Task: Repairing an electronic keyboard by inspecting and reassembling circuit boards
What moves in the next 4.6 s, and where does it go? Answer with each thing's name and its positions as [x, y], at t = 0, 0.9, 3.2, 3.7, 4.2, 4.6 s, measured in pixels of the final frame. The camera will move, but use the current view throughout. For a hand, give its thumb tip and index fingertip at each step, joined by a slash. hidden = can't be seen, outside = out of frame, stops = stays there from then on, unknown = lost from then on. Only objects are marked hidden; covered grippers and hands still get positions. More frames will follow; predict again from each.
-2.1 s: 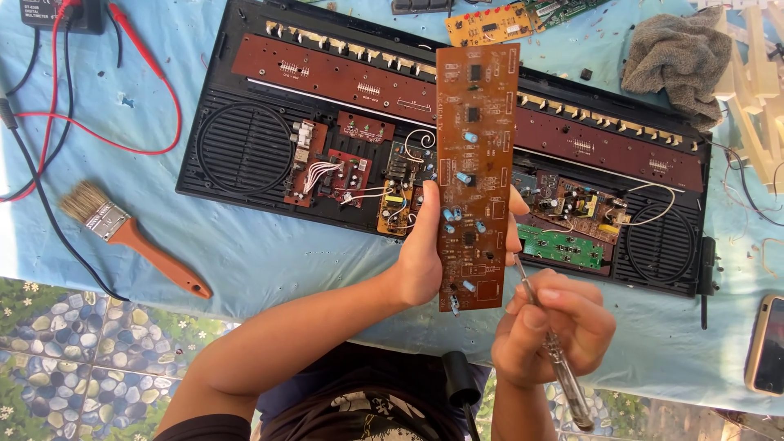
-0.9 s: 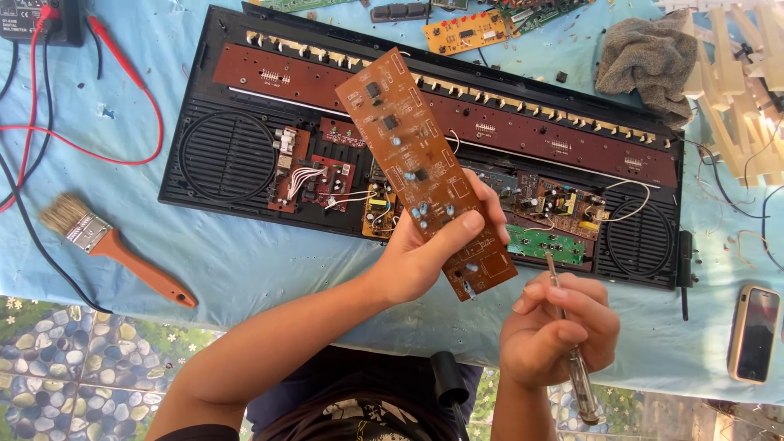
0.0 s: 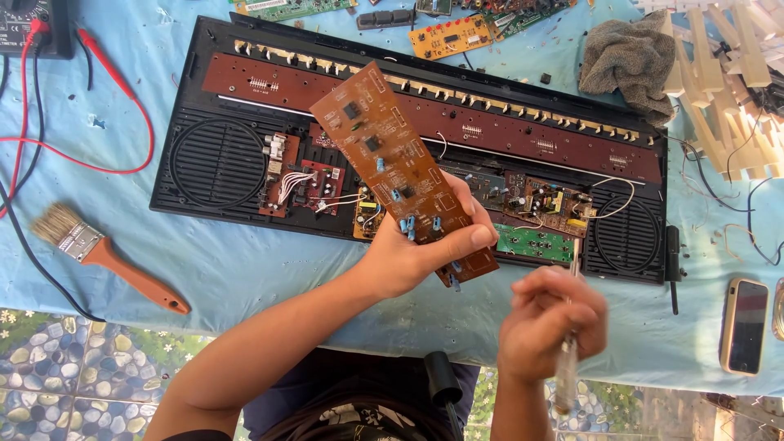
long brown circuit board: [408, 178] [417, 196] [370, 95] [460, 85] [412, 107] [301, 81]
clear-handled tester screwdriver: [570, 331] [528, 317] [505, 174] [531, 209] [509, 224] [466, 231]
left hand: [485, 233]/[472, 211] [467, 229]/[473, 156] unknown
right hand: [568, 299]/[547, 281] [487, 277]/[524, 285] [488, 132]/[508, 150] [535, 167]/[541, 185] [504, 181]/[512, 197] [469, 213]/[482, 183]

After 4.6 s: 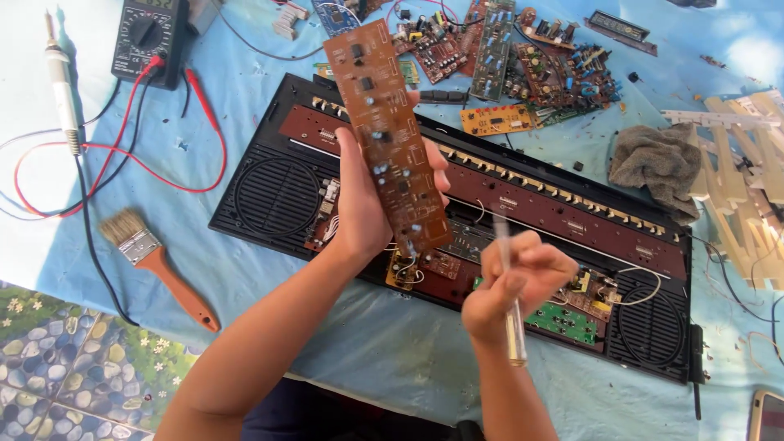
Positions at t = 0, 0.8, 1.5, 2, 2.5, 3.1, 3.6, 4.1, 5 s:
long brown circuit board: [390, 142] [393, 131] [403, 135] [400, 142] [405, 146] [435, 192] [435, 190] [439, 198] [437, 200]
clear-handled tester screwdriver: [510, 294] [466, 248] [452, 245] [484, 239] [503, 243] [536, 287] [507, 293] [508, 306] [505, 311]
left hand: [339, 123]/[441, 137] [356, 126]/[432, 141] [361, 126]/[437, 154] [355, 128]/[435, 147] [345, 137]/[430, 139] [400, 173]/[478, 165] [396, 173]/[478, 171] [402, 183]/[483, 184] [403, 187]/[480, 194]
right hand: [517, 277]/[527, 252] [472, 252]/[477, 249] [458, 241]/[445, 234] [490, 249]/[488, 225] [500, 251]/[491, 244] [519, 265]/[519, 268] [510, 274]/[463, 267] [480, 276]/[454, 289] [484, 276]/[452, 291]

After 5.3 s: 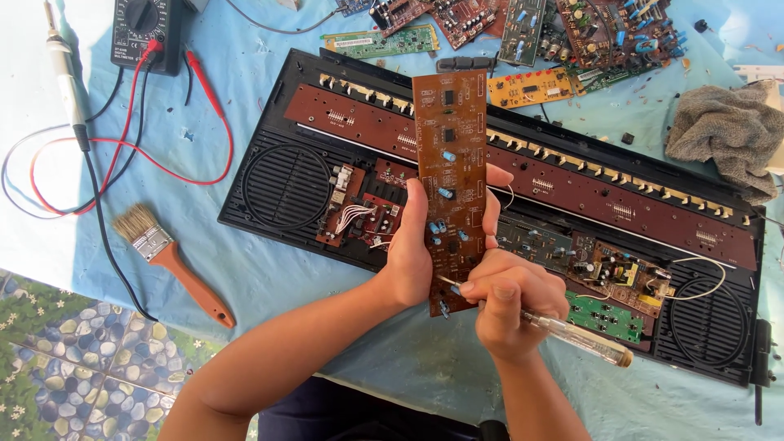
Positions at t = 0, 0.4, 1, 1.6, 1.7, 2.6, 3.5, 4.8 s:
long brown circuit board: [452, 194] [453, 193] [419, 176] [435, 173] [429, 175] [385, 141] [387, 146] [371, 66]
clear-handled tester screwdriver: [537, 320] [541, 321] [607, 309] [584, 285] [585, 289] [505, 286] [498, 289] [534, 323]
left hand: [411, 182]/[506, 183] [412, 180]/[507, 182] [448, 183]/[479, 157] [501, 220]/[490, 174] [499, 217]/[487, 174] [456, 171]/[447, 118] [447, 166]/[442, 116] [335, 25]/[401, 3]
right hand: [506, 279]/[471, 294] [516, 284]/[476, 294] [605, 266]/[560, 265] [574, 240]/[544, 245] [572, 241]/[541, 244] [442, 271]/[504, 252] [439, 276]/[501, 254] [484, 305]/[518, 276]

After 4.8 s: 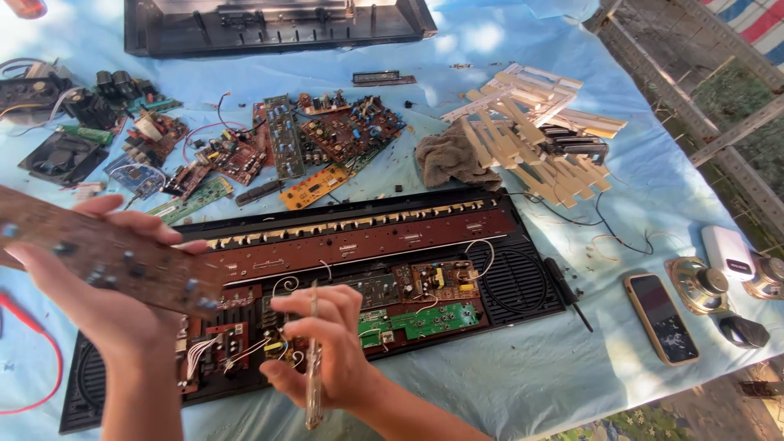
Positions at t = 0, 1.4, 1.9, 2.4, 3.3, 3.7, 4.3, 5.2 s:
long brown circuit board: [92, 255] [177, 280] [197, 268] [273, 226] [277, 224] [243, 227] [243, 230] [278, 226]
clear-handled tester screwdriver: [314, 358] [320, 309] [302, 315] [330, 299] [324, 299] [339, 279] [338, 282] [341, 286]
left hand: [24, 254]/[113, 205] [122, 298]/[212, 232] [144, 298]/[223, 235] [251, 296]/[260, 249] [251, 282]/[263, 251] [238, 262]/[251, 250] [236, 259]/[250, 252] [243, 281]/[244, 253]
right hand: [265, 367]/[287, 331] [301, 309]/[294, 301] [269, 331]/[280, 301] [298, 302]/[314, 267] [292, 305]/[308, 268] [316, 283]/[322, 250] [310, 286]/[323, 251] [309, 287]/[328, 260]

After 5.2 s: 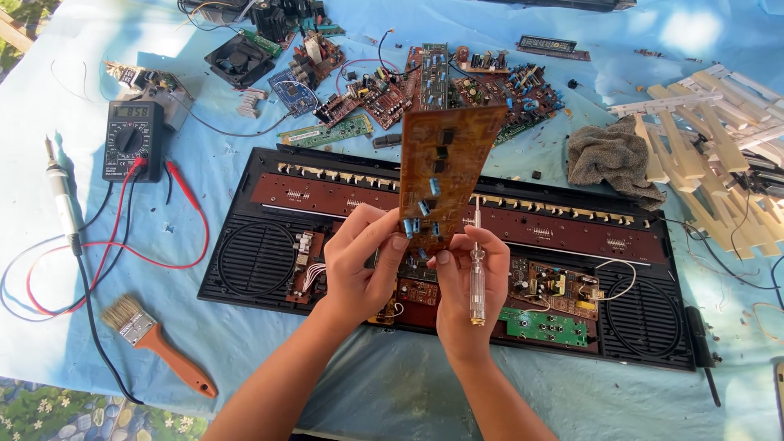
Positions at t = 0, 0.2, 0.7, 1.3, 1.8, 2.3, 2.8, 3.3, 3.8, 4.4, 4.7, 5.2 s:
long brown circuit board: [441, 184] [424, 165] [455, 165] [562, 209] [626, 350] [642, 354] [542, 221] [507, 235] [424, 269] [430, 261] [418, 239] [374, 122]
clear-handled tester screwdriver: [477, 263] [481, 268] [464, 279] [453, 307] [454, 272] [453, 274] [448, 315] [448, 316] [453, 305] [459, 292] [462, 286] [461, 295]
left hand: [399, 228]/[410, 202] [404, 232]/[392, 194] [442, 243]/[388, 190] [441, 267]/[338, 245] [459, 323]/[458, 324] [444, 319]/[460, 335] [432, 291]/[306, 292] [423, 306]/[305, 225] [366, 374]/[437, 325] [367, 352]/[439, 318] [368, 331]/[432, 290] [347, 193]/[379, 156]
right hand: [444, 253]/[470, 233] [447, 251]/[472, 246] [428, 257]/[454, 268] [427, 268]/[449, 264] [416, 265]/[435, 258] [413, 270]/[433, 261] [421, 288]/[441, 276] [417, 306]/[444, 264] [457, 277]/[454, 274] [453, 290]/[454, 265] [448, 290]/[452, 269] [476, 310]/[465, 268]

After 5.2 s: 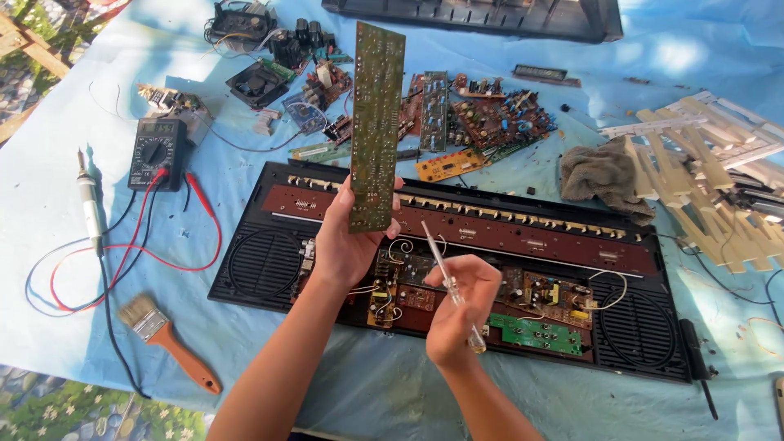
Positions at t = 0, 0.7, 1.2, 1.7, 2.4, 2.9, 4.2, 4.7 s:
long brown circuit board: [376, 130] [392, 153] [397, 155] [388, 127] [409, 159] [398, 151] [415, 161] [408, 159]
clear-handled tester screwdriver: [453, 288] [412, 282] [429, 288] [436, 258] [417, 261] [408, 252] [411, 255] [424, 258]
left hand: [350, 192]/[380, 161] [355, 206]/[390, 191] [356, 219]/[392, 192] [382, 210]/[330, 168] [392, 214]/[336, 183] [377, 207]/[331, 179] [391, 226]/[345, 194] [384, 224]/[338, 193]
right hand: [466, 300]/[458, 264] [398, 284]/[405, 269] [430, 303]/[415, 282] [434, 282]/[449, 256] [422, 276]/[427, 266] [418, 264]/[415, 246] [425, 275]/[417, 257] [418, 275]/[422, 252]

